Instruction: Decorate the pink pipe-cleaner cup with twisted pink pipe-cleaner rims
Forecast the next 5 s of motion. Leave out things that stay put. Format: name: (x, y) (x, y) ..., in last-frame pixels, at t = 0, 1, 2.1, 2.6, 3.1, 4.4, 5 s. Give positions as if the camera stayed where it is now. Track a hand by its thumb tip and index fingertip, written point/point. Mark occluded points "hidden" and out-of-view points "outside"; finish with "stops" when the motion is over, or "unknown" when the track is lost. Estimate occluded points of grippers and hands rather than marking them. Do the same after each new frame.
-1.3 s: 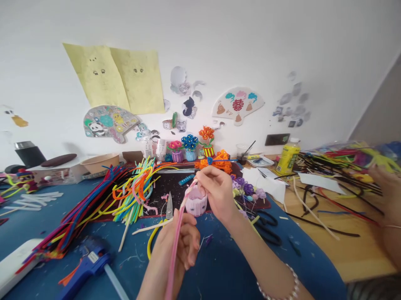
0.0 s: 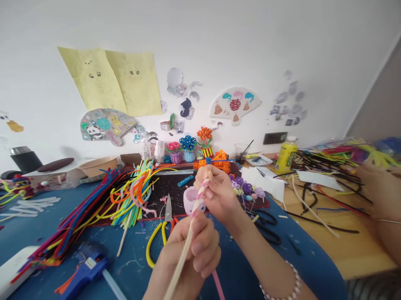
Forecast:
pink and cream pipe-cleaner pair: (192, 221) (184, 208) (185, 200) (194, 221) (187, 198) (190, 204) (198, 218)
left hand: (206, 230)/(198, 238) (181, 224)/(189, 208) (181, 215)/(183, 206) (202, 219)/(200, 227) (188, 210)/(185, 210) (189, 217)/(187, 207) (204, 215)/(205, 224)
right hand: (206, 174)/(208, 183) (202, 175)/(203, 182) (201, 173)/(206, 182) (206, 176)/(212, 184) (192, 178)/(189, 182) (196, 177)/(196, 182) (206, 179)/(205, 187)

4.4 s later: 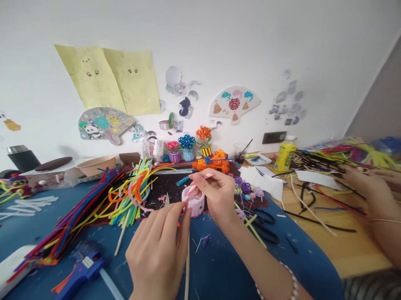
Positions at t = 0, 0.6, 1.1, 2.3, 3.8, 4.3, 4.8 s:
pink and cream pipe-cleaner pair: (187, 203) (195, 217) (193, 214) (204, 225) (196, 215) (196, 212) (190, 210)
left hand: (186, 216)/(184, 207) (200, 215)/(201, 224) (197, 213)/(195, 212) (206, 217)/(208, 230) (202, 221)/(200, 220) (188, 215)/(192, 210) (193, 208)/(197, 222)
right hand: (193, 176)/(193, 181) (202, 178)/(202, 186) (204, 175)/(201, 183) (211, 176)/(210, 189) (202, 174)/(201, 182) (204, 171)/(201, 180) (207, 174)/(207, 182)

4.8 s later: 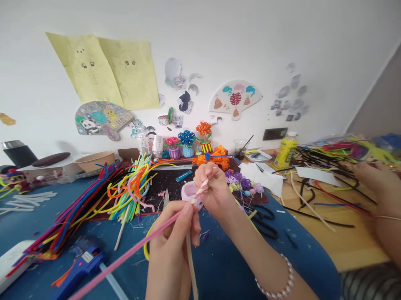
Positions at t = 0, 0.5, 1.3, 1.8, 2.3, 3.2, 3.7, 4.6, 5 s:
pink and cream pipe-cleaner pair: (190, 207) (182, 199) (173, 217) (160, 188) (176, 175) (180, 171) (179, 171) (179, 170) (178, 167)
left hand: (193, 204)/(197, 218) (180, 208)/(184, 203) (169, 229)/(181, 230) (164, 189)/(168, 200) (186, 174)/(185, 189) (186, 170)/(185, 187) (179, 171)/(182, 183) (181, 170)/(183, 181) (171, 179)/(183, 176)
right hand: (208, 170)/(207, 177) (185, 187)/(183, 194) (179, 205)/(183, 215) (166, 180)/(169, 189) (187, 166)/(189, 180) (187, 159)/(188, 176) (185, 158)/(186, 172) (187, 158)/(189, 175) (183, 160)/(183, 173)

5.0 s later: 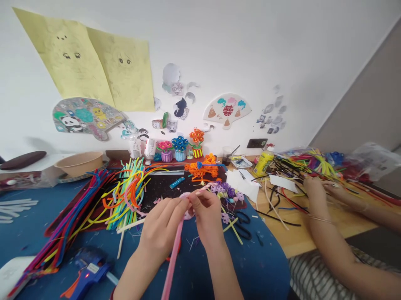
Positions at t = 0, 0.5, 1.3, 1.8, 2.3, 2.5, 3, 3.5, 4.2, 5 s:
pink and cream pipe-cleaner pair: (188, 198) (190, 199) (196, 205) (195, 205) (194, 202) (194, 204) (199, 209) (197, 204) (200, 204) (185, 198)
left hand: (184, 210)/(192, 207) (190, 199)/(189, 212) (194, 202)/(194, 216) (195, 204)/(194, 215) (193, 205)/(194, 210) (191, 207)/(195, 210) (201, 205)/(197, 221) (194, 205)/(197, 210) (194, 208)/(197, 211) (186, 198)/(187, 206)
right hand: (193, 194)/(190, 201) (198, 198)/(194, 203) (205, 200)/(199, 205) (203, 201)/(199, 206) (198, 197)/(197, 202) (197, 197)/(197, 205) (203, 204)/(199, 210) (206, 199)/(202, 204) (205, 200)/(203, 204) (229, 193)/(226, 194)

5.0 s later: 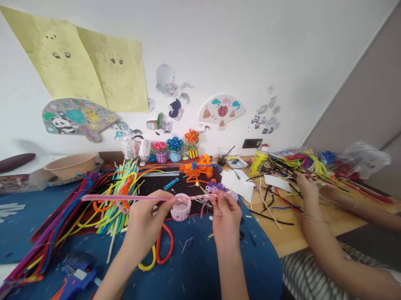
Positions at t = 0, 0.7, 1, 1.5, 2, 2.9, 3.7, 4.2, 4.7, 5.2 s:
pink and cream pipe-cleaner pair: (175, 199) (170, 207) (171, 216) (172, 242) (166, 248) (169, 211) (171, 207) (177, 214) (187, 202) (178, 209)
left hand: (175, 200)/(177, 207) (172, 207)/(169, 213) (176, 215)/(171, 224) (176, 237)/(157, 266) (171, 242)/(152, 271) (169, 206)/(155, 229) (164, 213)/(167, 212) (159, 206)/(161, 208) (161, 250)/(171, 235) (142, 218)/(140, 215)
right hand: (219, 193)/(218, 195) (218, 202)/(216, 205) (205, 220)/(201, 206) (212, 231)/(215, 228) (195, 250)/(198, 220) (188, 203)/(187, 203) (181, 203)/(182, 209) (184, 205)/(186, 217) (194, 199)/(193, 207) (197, 196)/(193, 205)

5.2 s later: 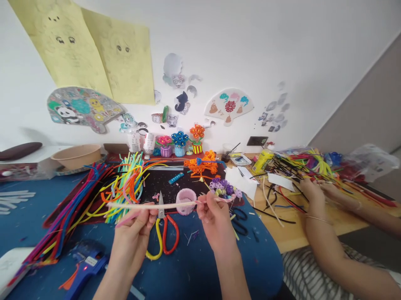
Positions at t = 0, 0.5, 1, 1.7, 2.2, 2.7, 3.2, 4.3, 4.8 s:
pink and cream pipe-cleaner pair: (188, 204) (190, 198) (183, 213) (192, 216) (199, 199) (196, 205) (193, 201) (200, 201) (197, 196)
left hand: (153, 212)/(150, 209) (175, 226)/(169, 241) (167, 212)/(170, 210) (174, 213)/(178, 217) (189, 236)/(199, 229) (200, 209)/(192, 219) (201, 206)/(193, 215) (203, 210)/(204, 215) (194, 207)/(194, 210)
right hand: (207, 193)/(202, 201) (214, 194)/(210, 199) (210, 203)/(205, 208) (195, 207)/(198, 214) (201, 187)/(204, 196) (192, 197)/(197, 196) (193, 195)/(193, 196) (205, 189)/(199, 194) (195, 198)/(199, 199)

